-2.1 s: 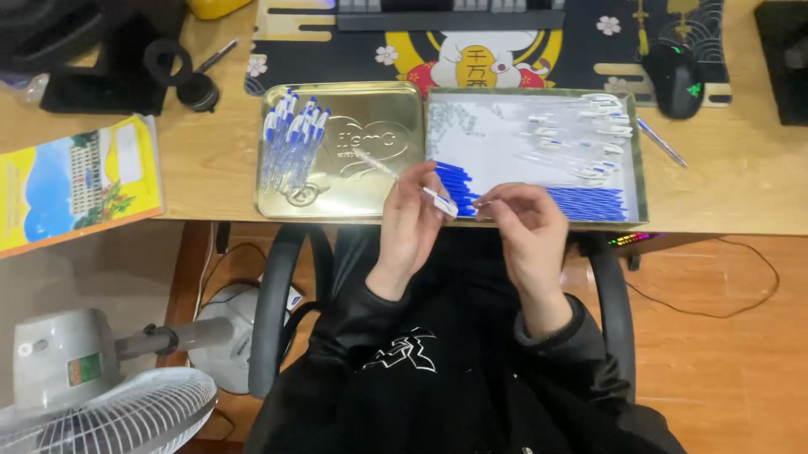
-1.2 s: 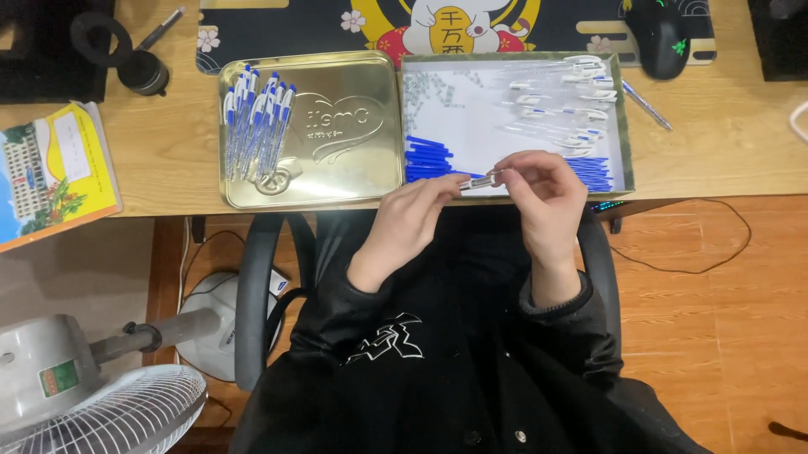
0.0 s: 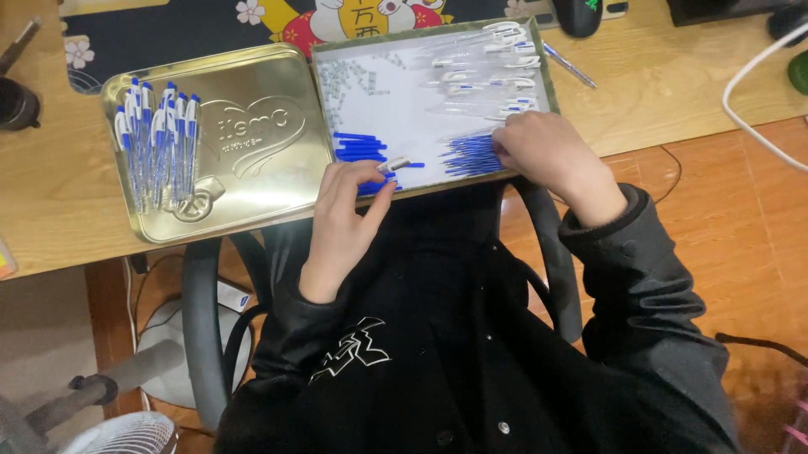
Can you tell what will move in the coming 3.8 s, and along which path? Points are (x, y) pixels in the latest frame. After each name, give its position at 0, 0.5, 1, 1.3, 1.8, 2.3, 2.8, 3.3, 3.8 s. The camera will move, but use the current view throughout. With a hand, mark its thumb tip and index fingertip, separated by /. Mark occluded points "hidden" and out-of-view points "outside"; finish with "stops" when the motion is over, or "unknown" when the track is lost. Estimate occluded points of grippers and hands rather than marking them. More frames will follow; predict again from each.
clear pen barrel with white clip: (391, 165) (369, 163) (354, 156) (364, 156) (368, 152) (362, 148) (364, 163) (367, 167) (374, 175)
thin blue ink refill: hidden (515, 117) (458, 136) (446, 123) (424, 127) hidden hidden hidden hidden
blue plastic pen plunger: hidden (399, 171) (399, 171) (399, 171) (399, 171) (408, 163) (419, 153) (410, 163) (408, 172)
left hand: (392, 185)/(383, 180) (364, 179)/(362, 156) (357, 165)/(356, 148) (362, 165)/(361, 147) (362, 162)/(361, 145) (358, 156)/(355, 139) (360, 173)/(359, 157) (364, 177)/(364, 162) (363, 181)/(365, 166)
right hand: (509, 158)/(511, 153) (508, 120)/(510, 113) (459, 136)/(454, 128) (460, 118)/(454, 110) (424, 126)/(419, 119) (403, 177)/(400, 166) (426, 149)/(416, 146) (420, 158)/(410, 158) (411, 171)/(402, 164)

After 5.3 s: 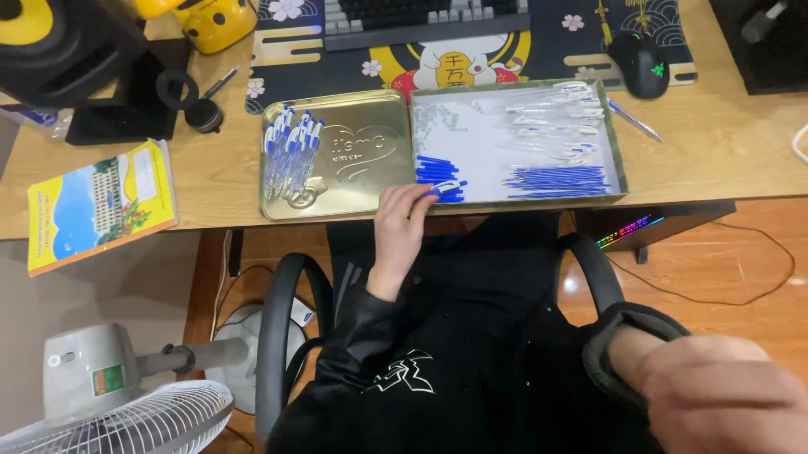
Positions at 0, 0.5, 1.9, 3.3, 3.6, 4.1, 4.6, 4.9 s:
clear pen barrel with white clip: (442, 188) (444, 192) (444, 201) (347, 154) (341, 144) (332, 164) stops
clear pen barrel with white clip: hidden hidden hidden hidden hidden hidden (410, 207) (389, 224)
left hand: (433, 200)/(433, 189) (442, 204)/(438, 190) (440, 210)/(438, 198) (355, 169)/(348, 158) (340, 153)/(326, 136) (398, 176)/(400, 161) (382, 177)/(438, 182) (348, 174)/(373, 175)
right hand: (727, 390)/(759, 378) (656, 310)/(668, 287) (490, 230)/(495, 187) (533, 189)/(542, 143) (536, 136)/(532, 128) (525, 147)/(522, 140) (425, 239)/(420, 226) (447, 150)/(441, 137)

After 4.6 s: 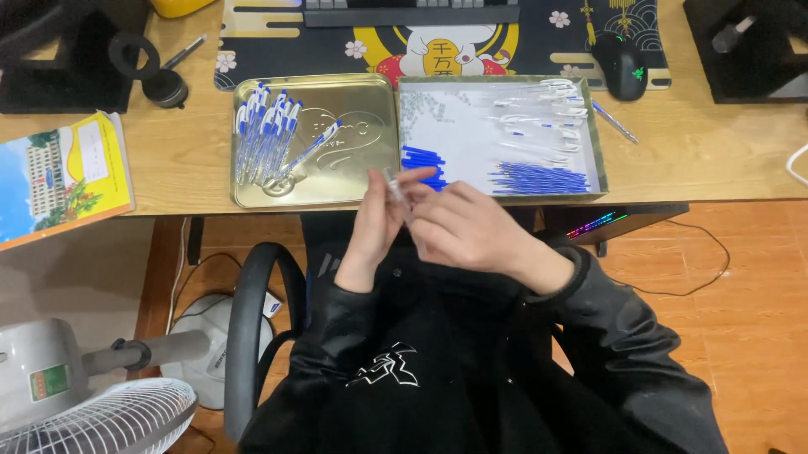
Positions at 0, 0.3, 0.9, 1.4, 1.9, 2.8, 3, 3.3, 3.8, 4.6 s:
clear pen barrel with white clip: (399, 198) (373, 214) (384, 229) (378, 226) (397, 224) (435, 219) (441, 217) (438, 215) (439, 210) (437, 195)
left hand: (370, 165)/(427, 172) (332, 160)/(358, 162) (362, 168)/(380, 179) (363, 165)/(386, 167) (435, 210)/(446, 193) (450, 225)/(455, 204) (451, 225)/(455, 200) (447, 223)/(451, 195) (446, 219)/(447, 202) (438, 207)/(445, 184)
right hand: (415, 232)/(410, 218) (434, 140)/(428, 125) (447, 116)/(439, 107) (447, 93)/(450, 94) (469, 175)/(472, 169) (449, 214)/(451, 207) (456, 211)/(451, 202) (536, 167)/(536, 159) (550, 168)/(555, 160) (542, 159)/(533, 149)

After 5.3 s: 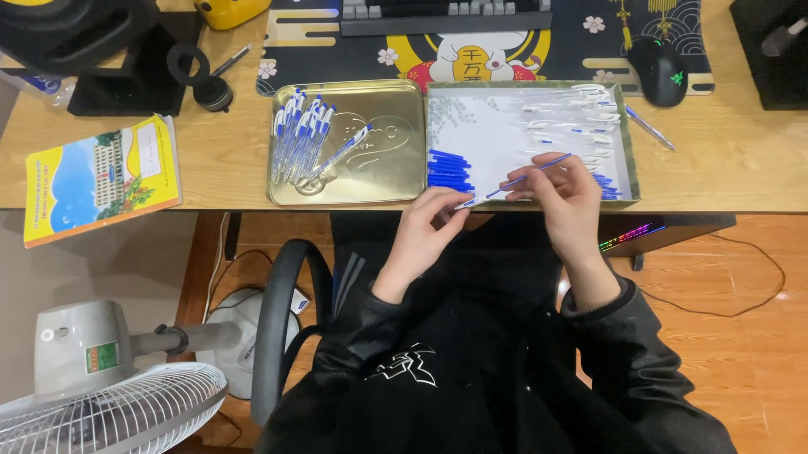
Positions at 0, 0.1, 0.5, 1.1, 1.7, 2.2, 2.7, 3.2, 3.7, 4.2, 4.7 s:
clear pen barrel with white clip: (470, 203) (469, 200) (420, 183) (431, 185) (462, 204) (463, 210) (464, 215) (482, 224) (485, 219) (496, 220) (492, 231)
thin blue ink refill: (530, 173) (513, 178) hidden hidden hidden hidden hidden hidden hidden hidden hidden
blue plastic pen plunger: hidden hidden hidden hidden (506, 184) (493, 200) (496, 207) hidden hidden hidden hidden
left hand: (466, 212)/(472, 197) (464, 210)/(469, 195) (424, 188)/(425, 174) (439, 193)/(438, 179) (470, 208)/(480, 190) (473, 215)/(483, 195) (476, 219)/(477, 201) (491, 234)/(493, 219) (480, 230)/(486, 203) (490, 232)/(486, 211) (494, 238)/(488, 213)
right hand: (530, 171)/(532, 159) (504, 183)/(502, 168) (460, 154)/(457, 150) (475, 189)/(467, 184) (495, 194)/(496, 180) (479, 210)/(481, 195) (485, 215)/(477, 206) (486, 229)/(486, 162) (565, 203)/(543, 138) (530, 233)/(517, 149) (515, 241)/(505, 154)

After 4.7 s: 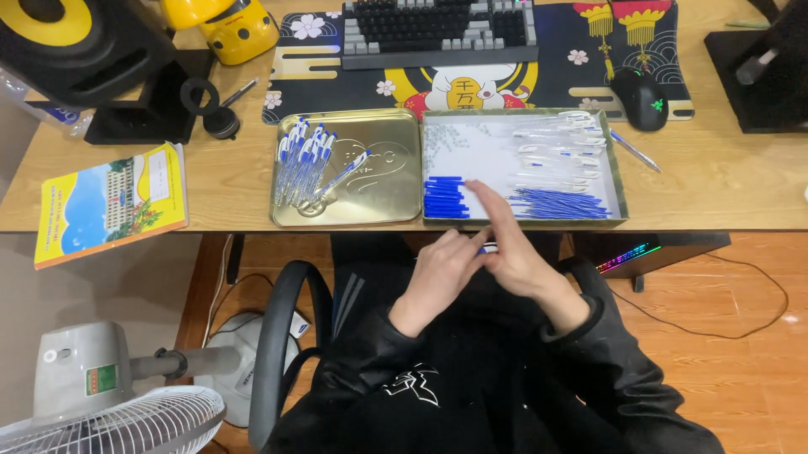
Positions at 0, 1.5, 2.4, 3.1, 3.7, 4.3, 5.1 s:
clear pen barrel with white clip: (487, 248) (342, 160) stops
clear pen barrel with white clip: hidden hidden (375, 210) (417, 220) (457, 229) (463, 225) (469, 200)
left hand: (490, 256)/(484, 232) (420, 198)/(424, 187) (365, 187)/(370, 170) (404, 195)/(418, 189) (468, 235)/(471, 211) (461, 237)/(469, 205) (426, 211)/(429, 201)
right hand: (508, 257)/(497, 176) (541, 169)/(537, 169) (463, 163)/(446, 137) (460, 137)/(461, 132) (473, 226)/(469, 221) (476, 216)/(474, 208) (512, 192)/(516, 181)

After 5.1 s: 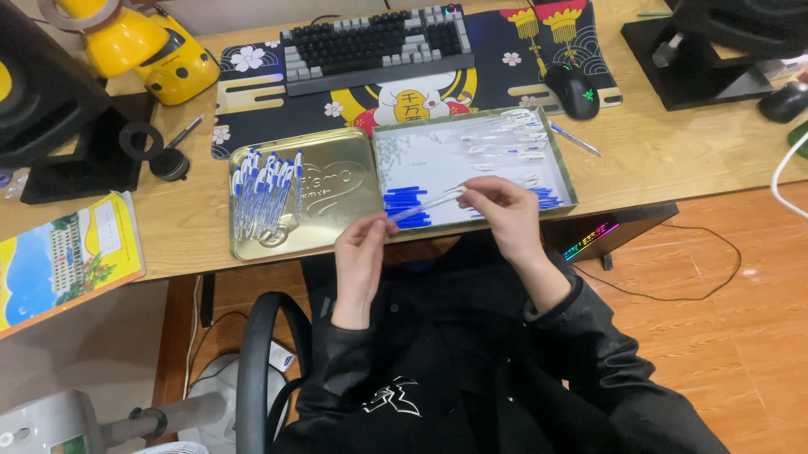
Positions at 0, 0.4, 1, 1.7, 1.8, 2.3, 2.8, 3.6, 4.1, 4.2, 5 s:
clear pen barrel with white clip: (424, 207) (398, 203) (390, 202) (391, 206) (392, 205) (389, 211) (389, 204) (382, 208) (399, 215) (390, 211) (383, 210)
thin blue ink refill: hidden hidden hidden (476, 176) (490, 167) (483, 170) (428, 190) hidden hidden hidden hidden
left hand: (384, 223)/(386, 213) (358, 216)/(370, 205) (343, 215)/(358, 207) (347, 214)/(361, 205) (349, 214)/(362, 205) (350, 218)/(361, 207) (346, 217)/(358, 207) (341, 216)/(355, 207) (354, 216)/(368, 209) (345, 217)/(358, 209) (341, 220)/(352, 211)
right hand: (463, 194)/(465, 182) (467, 193)/(459, 183) (497, 197)/(499, 194) (464, 181)/(457, 179) (469, 178)/(459, 174) (456, 179)/(450, 178) (414, 213)/(405, 182) (417, 195)/(416, 186) (398, 225)/(391, 222) (412, 213)/(403, 211) (440, 194)/(435, 203)

